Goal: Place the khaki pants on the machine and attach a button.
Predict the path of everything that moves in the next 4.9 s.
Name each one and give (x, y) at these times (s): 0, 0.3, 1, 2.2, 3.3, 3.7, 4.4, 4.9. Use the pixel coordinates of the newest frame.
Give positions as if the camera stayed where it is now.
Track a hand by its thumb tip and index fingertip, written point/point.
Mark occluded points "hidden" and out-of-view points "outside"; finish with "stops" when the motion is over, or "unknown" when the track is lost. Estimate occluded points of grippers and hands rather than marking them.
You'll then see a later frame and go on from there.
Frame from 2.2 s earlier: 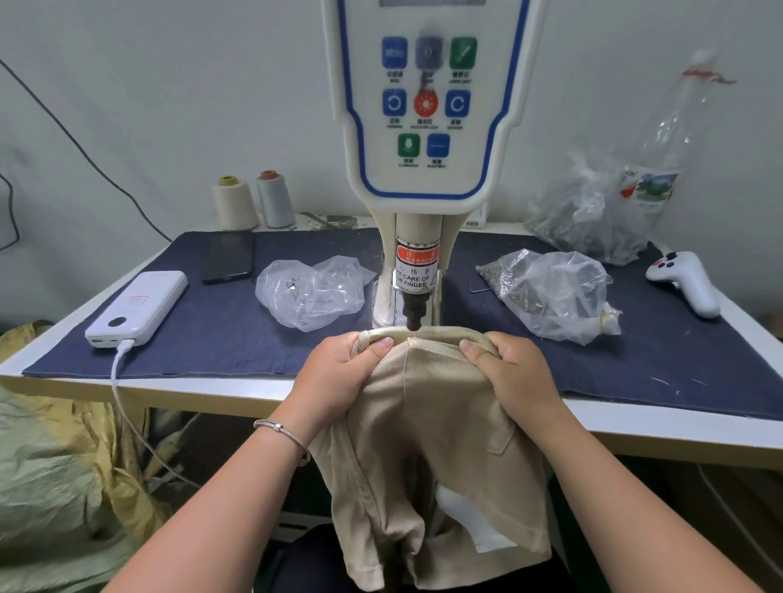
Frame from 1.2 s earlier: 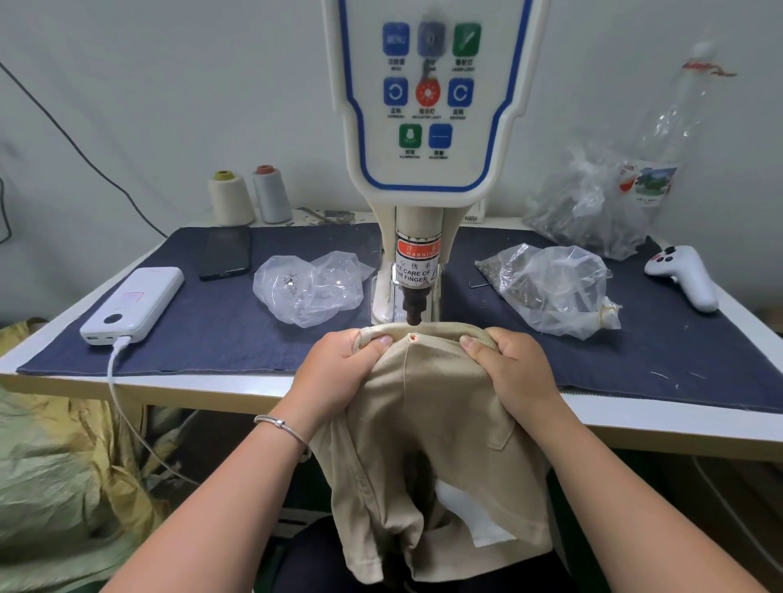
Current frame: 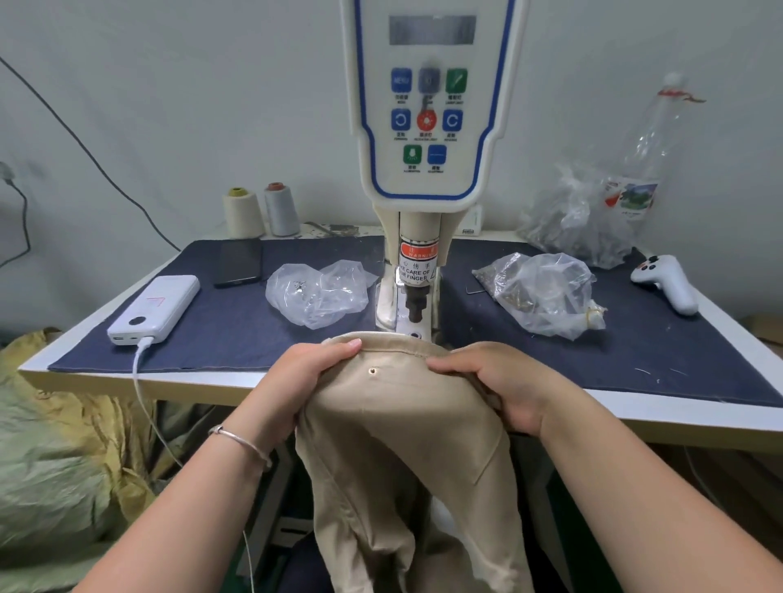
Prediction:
khaki shorts: (410, 459) (402, 481) (461, 517) (335, 418) (334, 428) (335, 422) (337, 426) (337, 430)
left hand: (362, 342)/(370, 360) (326, 349)/(340, 365) (426, 444)/(424, 406) (339, 310)/(340, 331) (335, 322)/(341, 334) stops
right hand: (424, 365)/(417, 380) (501, 449)/(464, 427) (415, 403)/(404, 391) (536, 303)/(539, 306) (548, 299)/(541, 306) (567, 282)/(565, 293) (417, 331)/(416, 337) (413, 331)/(412, 333)

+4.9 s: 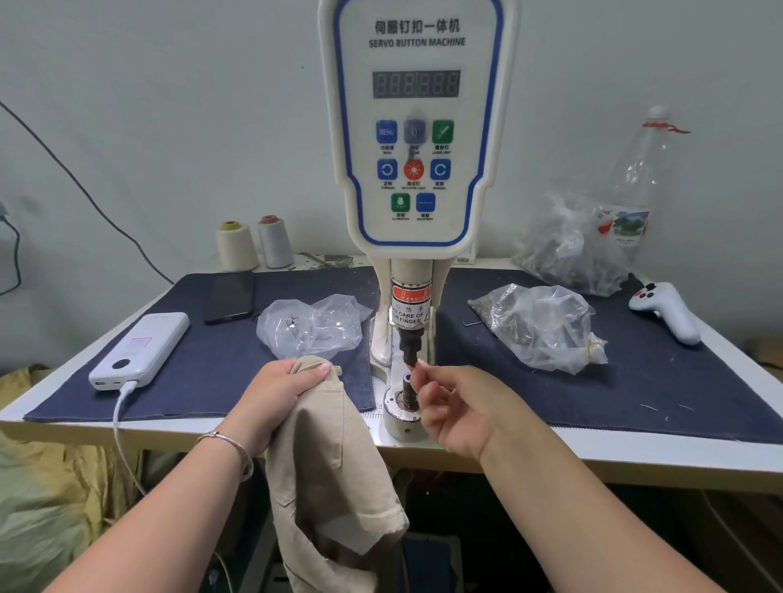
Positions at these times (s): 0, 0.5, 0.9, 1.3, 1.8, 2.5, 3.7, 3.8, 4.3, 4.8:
khaki shorts: (330, 479) (330, 481) (333, 479) (321, 478) (328, 463) (321, 467) (323, 473) (321, 473) stops
left hand: (330, 364)/(335, 374) (328, 364)/(335, 373) (328, 364)/(337, 370) (326, 365)/(334, 374) (328, 366)/(316, 386) (327, 365)/(310, 385) (324, 367)/(309, 391) (321, 365)/(306, 395) (318, 366)/(310, 387) (317, 366)/(285, 384)
right hand: (409, 373)/(408, 375) (409, 372)/(403, 370) (414, 372)/(401, 368) (345, 417)/(330, 417) (310, 315)/(296, 316) (310, 327)/(307, 311) (306, 317)/(300, 309) (305, 318)/(301, 310) stops

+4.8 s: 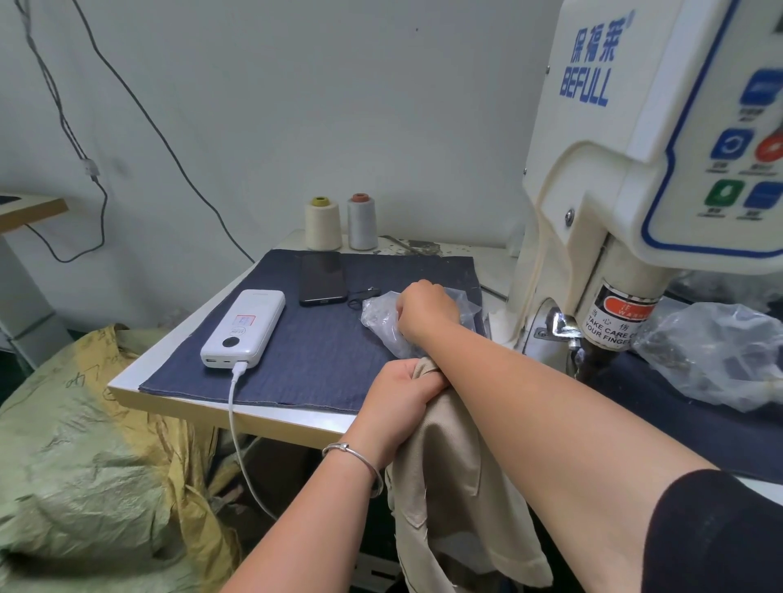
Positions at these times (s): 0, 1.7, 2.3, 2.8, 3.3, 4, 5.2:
khaki shorts: (459, 495) (429, 542) (449, 492) (449, 495) (453, 500) (450, 501) (521, 553)
small silver rivet tack: hidden (448, 429) hidden hidden hidden (578, 393) (609, 415)
left hand: (453, 371)/(421, 389) (440, 384)/(448, 395) (446, 373)/(456, 377) (443, 372)/(454, 378) (446, 370)/(448, 378) (444, 369)/(446, 379) (542, 450)/(510, 452)
right hand: (413, 316)/(404, 305) (469, 430)/(471, 436) (693, 409)/(690, 408) (670, 422)/(673, 412) (672, 407)/(676, 412) (570, 389)/(592, 393) (657, 462)/(658, 464)

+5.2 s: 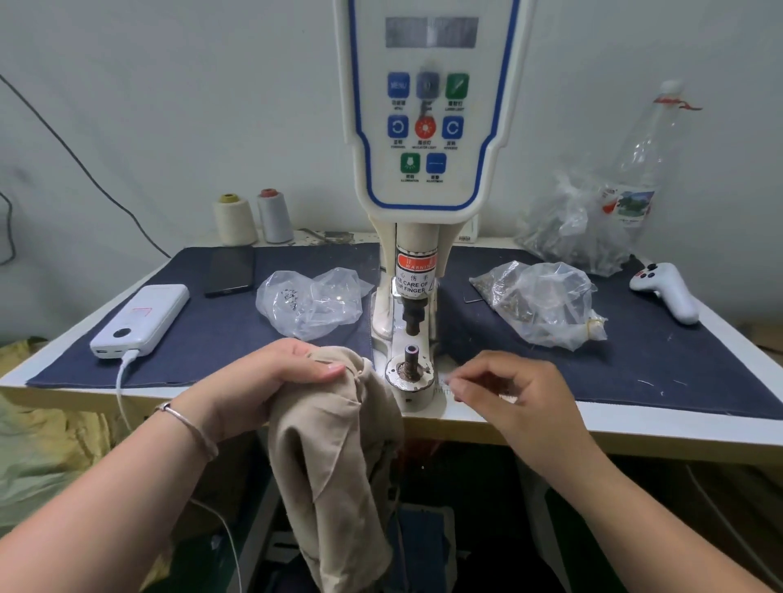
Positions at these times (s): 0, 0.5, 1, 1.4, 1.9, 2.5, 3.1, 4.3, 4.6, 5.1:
khaki shorts: (336, 465) (397, 510) (418, 462) (411, 442) (407, 435) (405, 441) (411, 439) (415, 446) stops
left hand: (348, 381)/(346, 393) (394, 445)/(398, 456) (389, 367)/(393, 392) (383, 330)/(349, 350) (390, 325)/(365, 360) (384, 327)/(353, 357) (387, 337)/(352, 362) (379, 339)/(365, 359) (378, 344)/(364, 360) (376, 344)/(357, 361)
right hand: (450, 383)/(446, 384) (457, 490)/(401, 439) (429, 338)/(420, 354) (431, 309)/(455, 337) (416, 310)/(452, 337) (418, 324)/(456, 344) (426, 328)/(465, 348) (442, 323)/(460, 351) stops

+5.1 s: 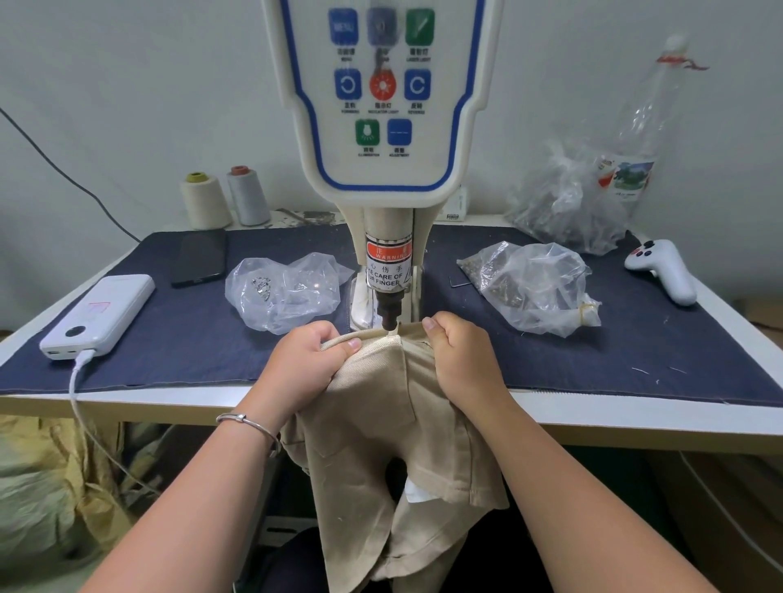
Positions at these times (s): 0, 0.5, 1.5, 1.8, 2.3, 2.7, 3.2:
khaki shorts: (394, 446) (395, 448) (375, 511) (410, 552) (459, 561) (466, 570) (463, 517)
left hand: (355, 337)/(333, 356) (356, 337)/(333, 357) (352, 401)/(369, 412) (371, 501)/(390, 485) (335, 480)/(369, 474) (454, 389)/(471, 421) (250, 407)/(309, 419)
right hand: (428, 316)/(444, 347) (429, 316)/(445, 347) (405, 366)/(379, 391) (353, 436)/(386, 431) (574, 463)/(508, 442) (445, 434)/(419, 413) (607, 324)/(564, 321)

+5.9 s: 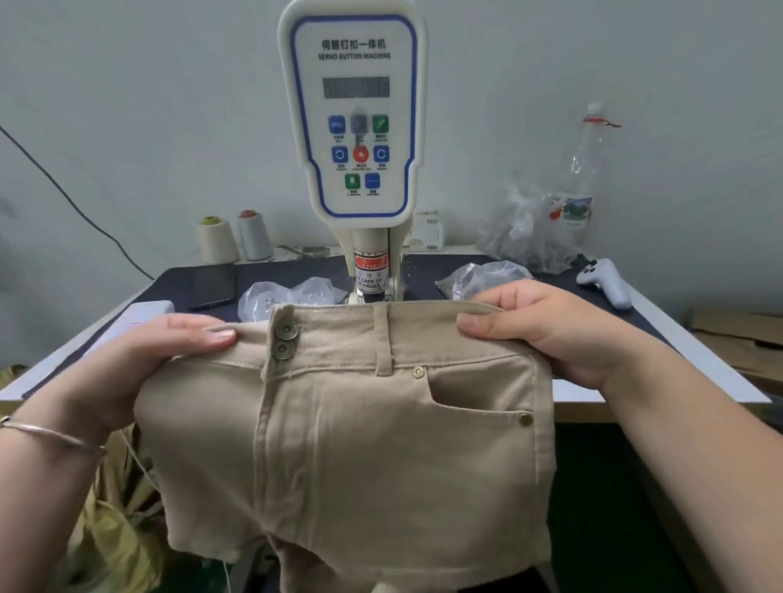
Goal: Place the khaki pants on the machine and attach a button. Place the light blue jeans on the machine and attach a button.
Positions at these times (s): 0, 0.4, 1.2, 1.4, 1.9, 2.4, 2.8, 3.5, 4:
khaki shorts: (349, 440) (554, 496) hidden hidden outside hidden outside hidden hidden
left hand: (248, 331)/(250, 350) (293, 523)/(283, 491) outside unknown
right hand: (462, 328)/(441, 338) (743, 322)/(696, 338) unknown

